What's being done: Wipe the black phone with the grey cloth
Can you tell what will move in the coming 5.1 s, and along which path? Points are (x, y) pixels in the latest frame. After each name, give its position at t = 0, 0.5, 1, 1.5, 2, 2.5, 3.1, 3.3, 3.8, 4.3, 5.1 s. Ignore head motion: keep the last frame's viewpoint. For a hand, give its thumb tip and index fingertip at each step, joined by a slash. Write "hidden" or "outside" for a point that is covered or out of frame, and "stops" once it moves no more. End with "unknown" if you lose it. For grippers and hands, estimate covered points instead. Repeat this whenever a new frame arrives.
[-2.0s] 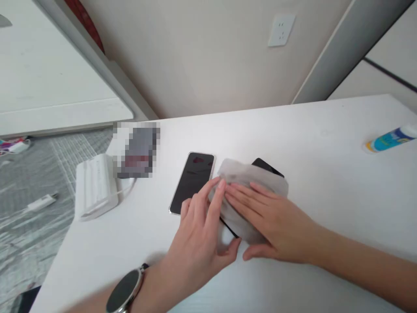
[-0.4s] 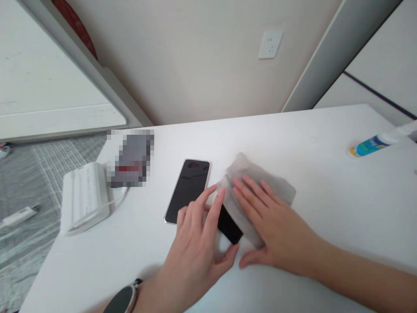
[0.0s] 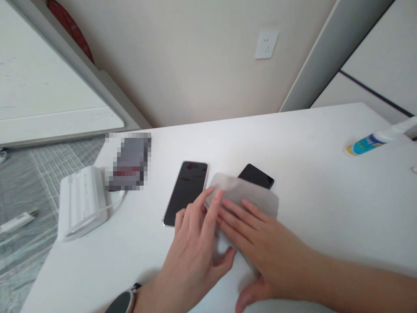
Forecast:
grey cloth: (242, 217) (244, 205) (259, 181) (243, 222) (249, 201) (261, 181) (243, 215) (257, 188) (242, 217) (256, 184) (256, 185)
right hand: (241, 299)/(221, 207) (240, 274)/(225, 200) (239, 244)/(238, 183) (250, 310)/(221, 219) (241, 261)/(228, 197) (242, 234)/(242, 177) (242, 282)/(222, 210) (242, 252)/(235, 186) (245, 291)/(220, 215) (240, 237)/(236, 183) (240, 239)/(236, 183)

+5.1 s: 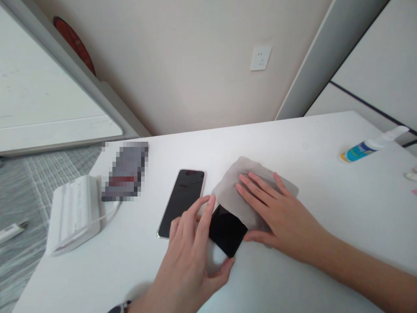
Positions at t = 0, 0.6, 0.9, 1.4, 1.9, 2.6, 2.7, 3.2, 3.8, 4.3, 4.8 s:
grey cloth: (253, 194) (243, 216) (240, 226) (257, 192) (238, 229) (249, 197) (237, 227) (239, 226) (248, 209) (243, 229) (248, 250)
left hand: (223, 249)/(214, 199) (222, 249)/(214, 199) (223, 251)/(214, 200) (224, 249)/(215, 199) (221, 249)/(216, 199) (226, 249)/(215, 198) (222, 250)/(215, 199) (224, 253)/(216, 200) (225, 253)/(216, 200) (221, 254)/(220, 202) (220, 260)/(236, 224)
right hand: (237, 251)/(234, 192) (238, 278)/(222, 212) (239, 304)/(216, 223) (234, 250)/(235, 189) outside/(212, 232) (232, 265)/(230, 192) outside/(213, 226) (232, 301)/(215, 217) (235, 279)/(228, 202) outside/(218, 223) (266, 262)/(243, 209)

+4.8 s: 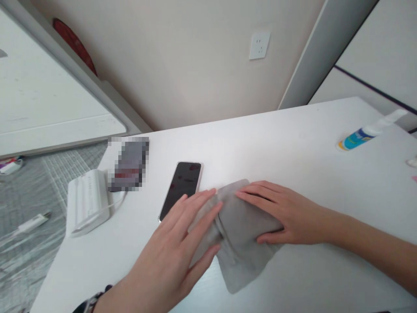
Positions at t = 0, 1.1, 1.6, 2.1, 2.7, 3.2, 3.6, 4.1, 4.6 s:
grey cloth: (240, 233) (241, 235) (233, 241) (250, 234) (246, 237) (257, 234) (245, 236) (237, 237) (239, 238)
left hand: (214, 241)/(228, 209) (244, 261)/(274, 227) (233, 276)/(261, 240) (253, 247)/(279, 218) (250, 253)/(274, 222) (267, 245)/(282, 210) (252, 250)/(274, 216) (240, 250)/(261, 216) (239, 253)/(264, 223)
right hand: (258, 245)/(237, 198) (286, 233)/(260, 195) (275, 238)/(260, 196) (282, 216)/(261, 198) (278, 221)/(262, 200) (278, 215)/(262, 198) (276, 226)/(264, 201) (275, 241)/(264, 201) (274, 236)/(266, 202)

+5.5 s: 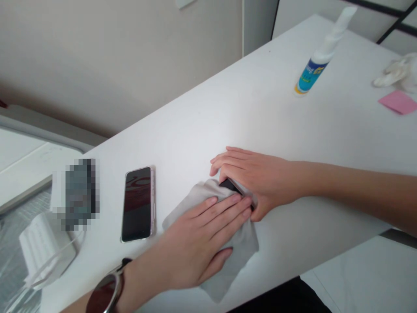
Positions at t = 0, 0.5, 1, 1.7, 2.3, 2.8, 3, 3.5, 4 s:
grey cloth: (212, 237) (203, 241) (201, 236) (211, 223) (196, 251) (196, 251) (201, 245) (199, 240) (194, 246)
left hand: (226, 244)/(249, 215) (214, 248)/(237, 219) (214, 246)/(230, 209) (232, 238)/(244, 196) (204, 262)/(226, 226) (203, 263)/(228, 230) (214, 254)/(238, 223) (213, 250)/(225, 210) (204, 259)/(220, 222)
right hand: (242, 211)/(224, 191) (242, 220)/(223, 191) (242, 226)/(223, 190) (242, 218)/(216, 186) (245, 229)/(220, 191) (245, 230)/(220, 194) (244, 226)/(220, 195) stops

